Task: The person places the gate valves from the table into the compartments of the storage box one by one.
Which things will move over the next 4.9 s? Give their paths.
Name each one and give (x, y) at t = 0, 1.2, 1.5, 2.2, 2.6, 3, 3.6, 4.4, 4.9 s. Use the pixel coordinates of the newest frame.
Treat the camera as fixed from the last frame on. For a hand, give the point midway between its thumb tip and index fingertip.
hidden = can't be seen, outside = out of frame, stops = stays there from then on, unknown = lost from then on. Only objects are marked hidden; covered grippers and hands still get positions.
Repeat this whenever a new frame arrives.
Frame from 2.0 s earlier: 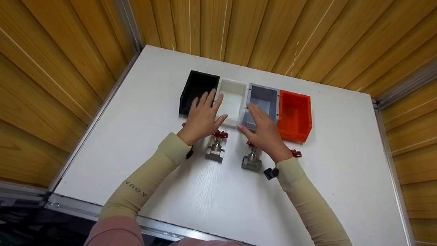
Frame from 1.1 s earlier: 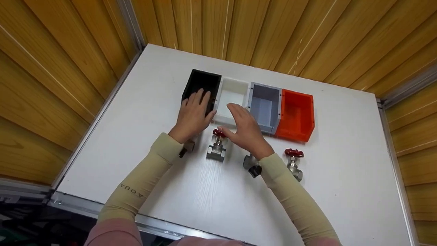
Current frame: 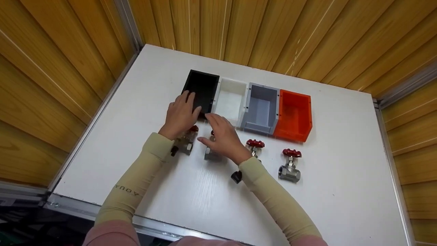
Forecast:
left hand: (200, 102) (188, 101) (186, 102) (186, 102) (186, 103) (185, 102) (187, 98) (185, 102) (185, 101)
right hand: (206, 128) (192, 139) (190, 140) (190, 140) (189, 141) (189, 142) (192, 138) stops

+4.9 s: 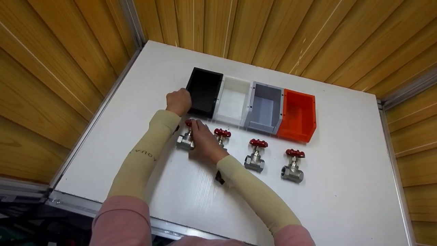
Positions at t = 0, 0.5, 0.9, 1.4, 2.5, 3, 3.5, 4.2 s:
metal gate valve with red handwheel: (188, 136) (188, 135) (191, 133) (193, 130) (197, 123) (198, 120) (199, 115) (200, 109)
right hand: (195, 137) (195, 136) (198, 133) (200, 130) (203, 124) (204, 121) (204, 117) (206, 112)

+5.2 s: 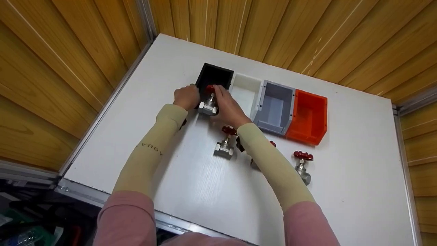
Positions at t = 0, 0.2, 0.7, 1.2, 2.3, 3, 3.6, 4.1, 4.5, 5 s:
metal gate valve with red handwheel: (210, 102) (211, 101) (211, 99) (211, 97) (211, 91) stops
right hand: (216, 104) (217, 103) (216, 101) (216, 98) (218, 92) stops

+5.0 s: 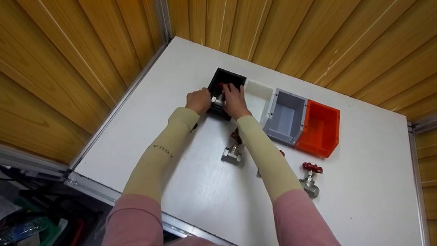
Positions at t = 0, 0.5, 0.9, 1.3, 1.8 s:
left hand: (209, 98) (210, 99) (212, 95) (216, 88) (226, 99)
right hand: (228, 97) (223, 97) (226, 98) (233, 99) (238, 103)

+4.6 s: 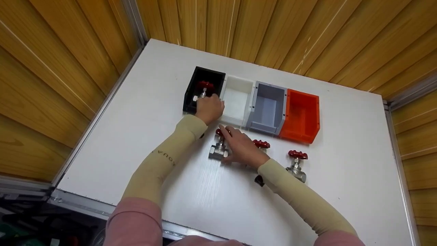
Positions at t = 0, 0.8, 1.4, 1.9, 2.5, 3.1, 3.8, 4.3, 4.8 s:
metal gate valve with red handwheel: (220, 146) (219, 146) (220, 146) (221, 145) (223, 142) (225, 138) (228, 132) (229, 128) (229, 126)
right hand: (224, 147) (225, 147) (228, 147) (228, 148) (229, 144) (231, 142) (234, 135) (235, 132) (235, 130)

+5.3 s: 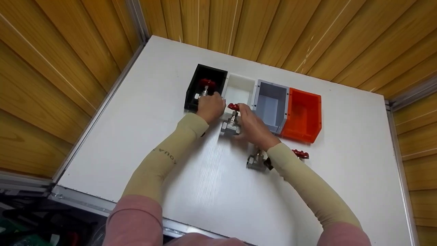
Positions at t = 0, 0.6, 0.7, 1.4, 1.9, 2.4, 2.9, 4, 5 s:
metal gate valve with red handwheel: (232, 121) (232, 117) (233, 116) (235, 112) (236, 108) (237, 104) (237, 100) (236, 99) (232, 100)
right hand: (238, 124) (239, 119) (240, 118) (241, 114) (242, 109) (243, 106) (244, 102) (241, 101) (238, 101)

